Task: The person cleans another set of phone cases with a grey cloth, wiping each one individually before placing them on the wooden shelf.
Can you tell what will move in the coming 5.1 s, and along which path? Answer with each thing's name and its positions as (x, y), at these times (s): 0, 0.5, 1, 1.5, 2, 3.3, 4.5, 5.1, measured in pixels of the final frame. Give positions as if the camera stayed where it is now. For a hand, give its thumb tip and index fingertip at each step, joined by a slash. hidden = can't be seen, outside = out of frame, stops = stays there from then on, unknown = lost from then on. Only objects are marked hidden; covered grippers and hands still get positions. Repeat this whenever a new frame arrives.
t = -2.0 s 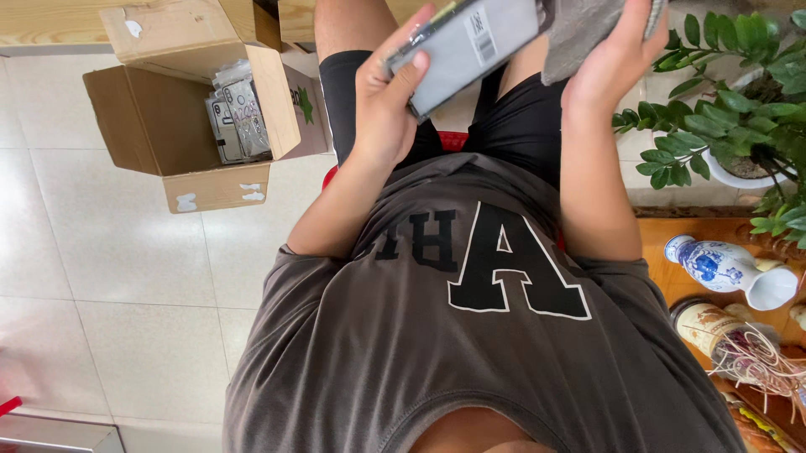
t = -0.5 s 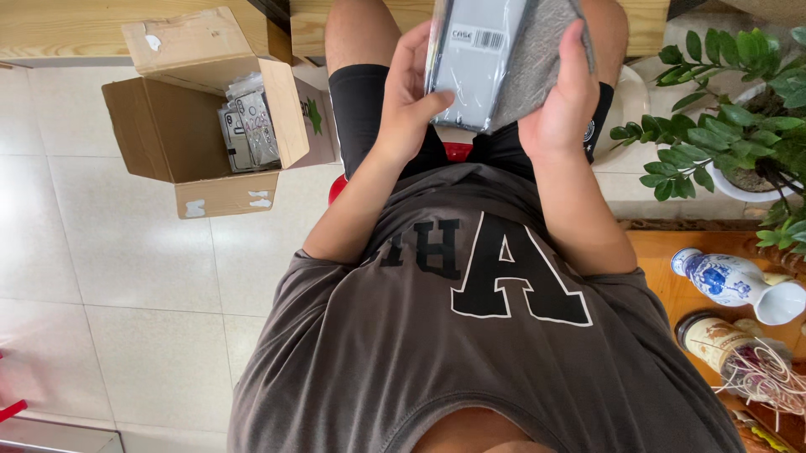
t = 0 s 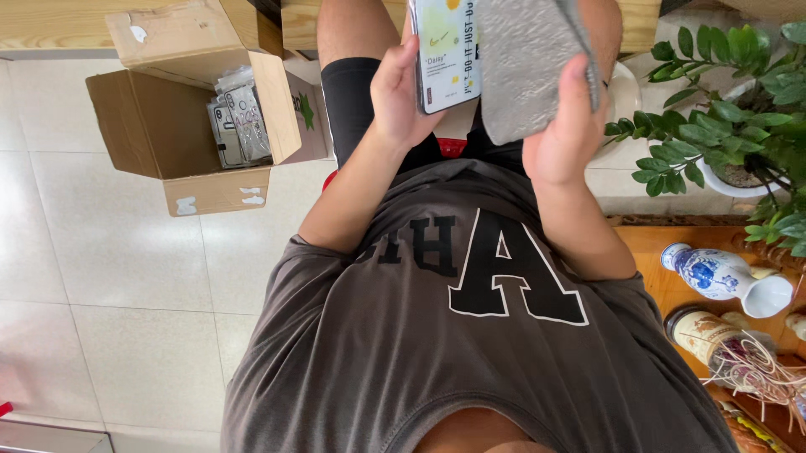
daisy-print phone case in plastic sleeve: (447, 45) (463, 116) (453, 31) (433, 39) (459, 38) (451, 67) outside outside
grey cleaning cloth: (529, 63) (458, 45) (463, 65) (451, 95) (477, 129) hidden (444, 108) (443, 96)
left hand: (418, 46)/(444, 4) (438, 82)/(479, 44) (400, 42)/(451, 30) (396, 11)/outside (426, 76)/outside (421, 55)/(436, 0) outside outside
right hand: (582, 69)/(575, 53) (443, 64)/(436, 9) (423, 144)/(415, 105) (442, 147)/(434, 125) (480, 81)/(475, 91) (446, 109)/(447, 100) (446, 103)/(443, 96) (445, 94)/(437, 94)

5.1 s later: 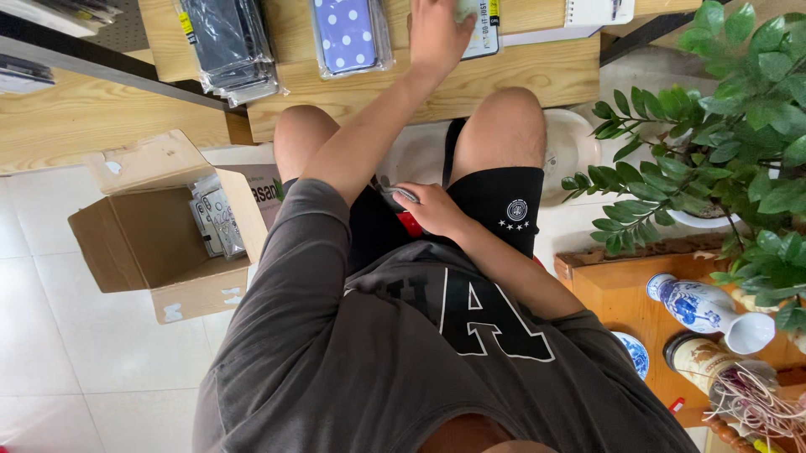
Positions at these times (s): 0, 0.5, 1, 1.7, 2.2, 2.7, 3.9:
grey cleaning cloth: (395, 196) (391, 196) (394, 202) (407, 193) (487, 166) (374, 176) (360, 215)
purple polka-dot phone case in plastic bag: (346, 31) (346, 31) (342, 42) (358, 107) (401, 142) (365, 132) (404, 175)
left hand: (482, 12)/(461, 6) (488, 77)/(485, 23) (346, 54)/(315, 40) (367, 166)/(354, 127) (387, 198)/(376, 133) (369, 250)/(378, 186) (341, 209)/(392, 182)
right hand: (395, 198)/(390, 192) (390, 200)/(384, 195) (388, 203)/(385, 202) (410, 176)/(406, 178) (490, 189)/(505, 138) (362, 249)/(346, 199) (338, 250)/(321, 196)

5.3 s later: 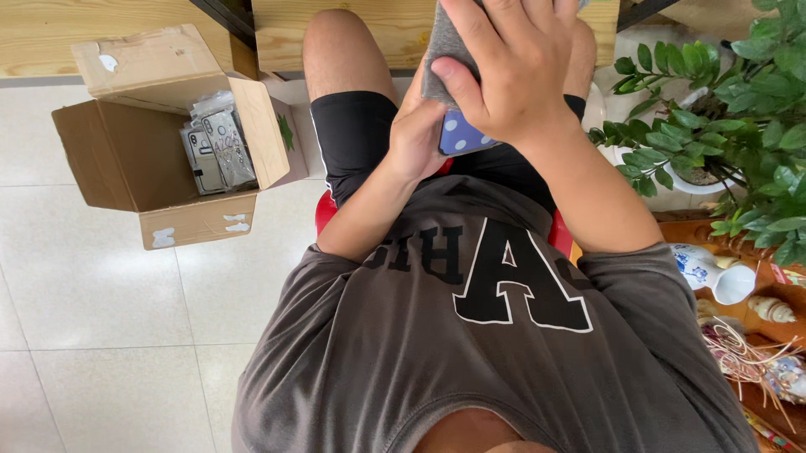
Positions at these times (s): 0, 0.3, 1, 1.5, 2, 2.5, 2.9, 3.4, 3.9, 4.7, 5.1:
grey cleaning cloth: (456, 48) (468, 62) (468, 86) (448, 95) (512, 89) (478, 111) (492, 92) (525, 69) (496, 86) (504, 87) (488, 35)
purple polka-dot phone case in plastic bag: (469, 116) (462, 103) (446, 74) (424, 61) (423, 54) (410, 45) (423, 48) (418, 34) (425, 35) (397, 22) (425, 43)
left hand: (445, 93)/(457, 39) (369, 87)/(429, 18) (442, 90)/(425, 20) (404, 68)/(382, 7) (376, 44)/(380, 9) (369, 45)/(374, 14) (372, 40)/(373, 4) (428, 61)/(403, 29) (443, 72)/(437, 75) (414, 51)/(406, 32) (456, 91)/(460, 72)
right hand: (441, 68)/outside (415, 128)/(420, 43) (469, 99)/(466, 38) (451, 94)/(457, 39) (567, 47)/(511, 28) (505, 70)/(483, 64) (503, 77)/(518, 94) (553, 51)/(550, 35) (505, 87)/(505, 65) (539, 83)/(528, 84) (466, 70)/(469, 17)

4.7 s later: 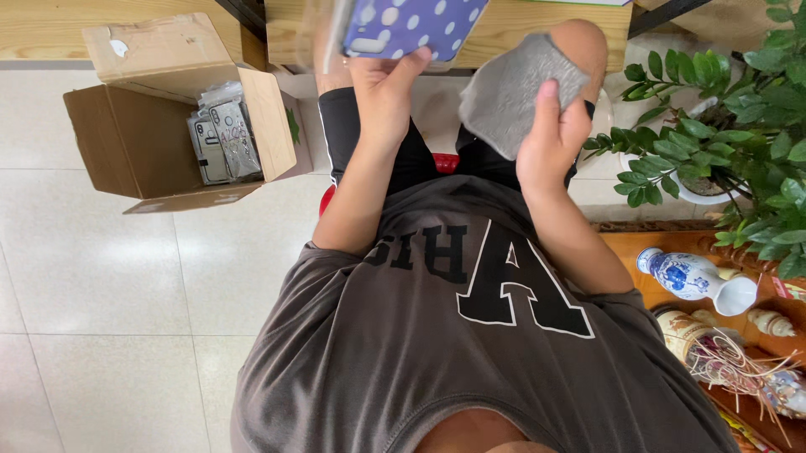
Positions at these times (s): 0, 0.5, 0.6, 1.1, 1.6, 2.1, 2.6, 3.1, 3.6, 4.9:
grey cleaning cloth: (516, 93) (504, 42) (510, 48) (512, 99) (565, 78) (531, 65) (537, 72) (533, 62) (492, 54) (552, 82)
purple polka-dot phone case in plastic bag: (413, 25) (440, 48) (445, 44) (438, 56) (479, 84) (491, 119) (487, 102) (494, 97) (464, 161) (469, 83)
left hand: (429, 55)/(422, 36) (469, 96)/(473, 77) (467, 92)/(472, 74) (434, 78)/(433, 46) (472, 104)/(484, 28) (495, 138)/(510, 71) (477, 121)/(483, 58) (484, 121)/(494, 41) (472, 117)/(476, 121) (445, 59)/(421, 11)
right hand: (551, 91)/(540, 92) (480, 76)/(486, 24) (494, 78)/(497, 30) (542, 83)/(529, 90) (556, 114)/(574, 66) (528, 90)/(510, 44) (528, 97)/(523, 57) (556, 45)/(535, 45) (468, 120)/(451, 72) (579, 87)/(559, 54)

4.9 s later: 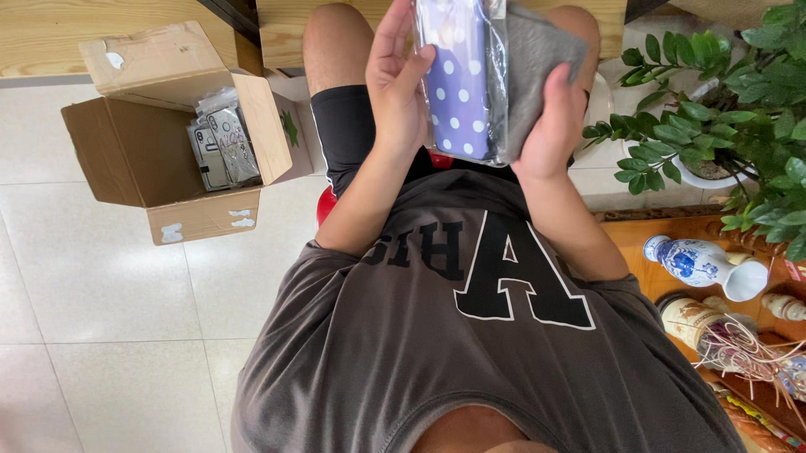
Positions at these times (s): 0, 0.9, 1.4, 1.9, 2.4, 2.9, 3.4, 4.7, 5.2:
grey cleaning cloth: (539, 73) (462, 88) (490, 79) (526, 67) (465, 69) (511, 49) (452, 99) (532, 57) (464, 63)
purple polka-dot phone case in plastic bag: (457, 78) (465, 34) (474, 117) (439, 81) (457, 108) (461, 91) (442, 65) (468, 101) (455, 165)
left hand: (432, 56)/(406, 8) (393, 62)/(475, 56) (478, 130)/(486, 47) (404, 83)/(429, 54) (446, 114)/(464, 39) (426, 82)/(453, 71) (401, 59)/(425, 63) (449, 106)/(452, 42) (466, 109)/(464, 88)
right hand: (566, 76)/(545, 44) (415, 183)/(402, 112) unknown

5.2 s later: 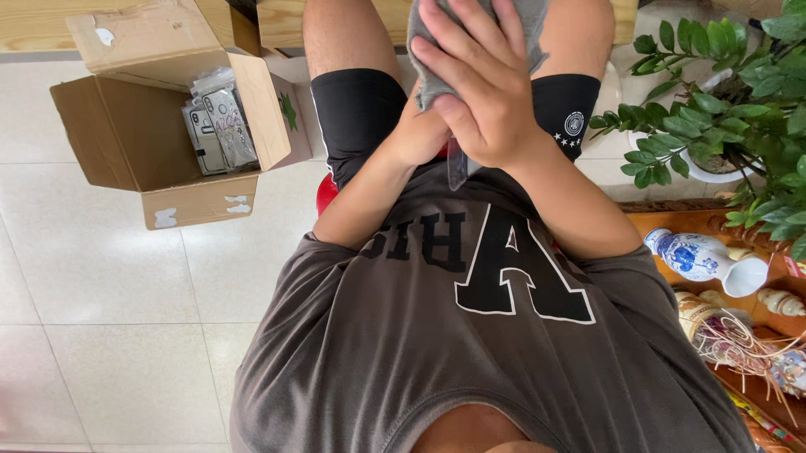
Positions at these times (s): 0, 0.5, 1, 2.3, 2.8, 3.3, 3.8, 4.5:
grey cleaning cloth: (472, 44) (465, 37) (499, 10) (523, 62) (528, 74) (510, 86) (512, 40) (450, 77)
purple polka-dot phone case in plastic bag: (458, 154) (457, 104) (473, 93) (451, 74) (455, 83) (447, 81) (466, 82) (435, 21)
left hand: (471, 94)/(470, 71) (483, 90)/(461, 5) (465, 105)/(456, 2) (423, 55)/(446, 23) (432, 83)/(458, 52) (421, 61)/(440, 38) (449, 73)/(471, 39) (414, 26)/outside
right hand: (452, 98)/(422, 44) (477, 58)/outside (511, 20)/outside (535, 52)/(531, 42) (532, 51)/(547, 71) (509, 110)/(505, 89) (513, 88)/(506, 40) (425, 146)/(412, 104)

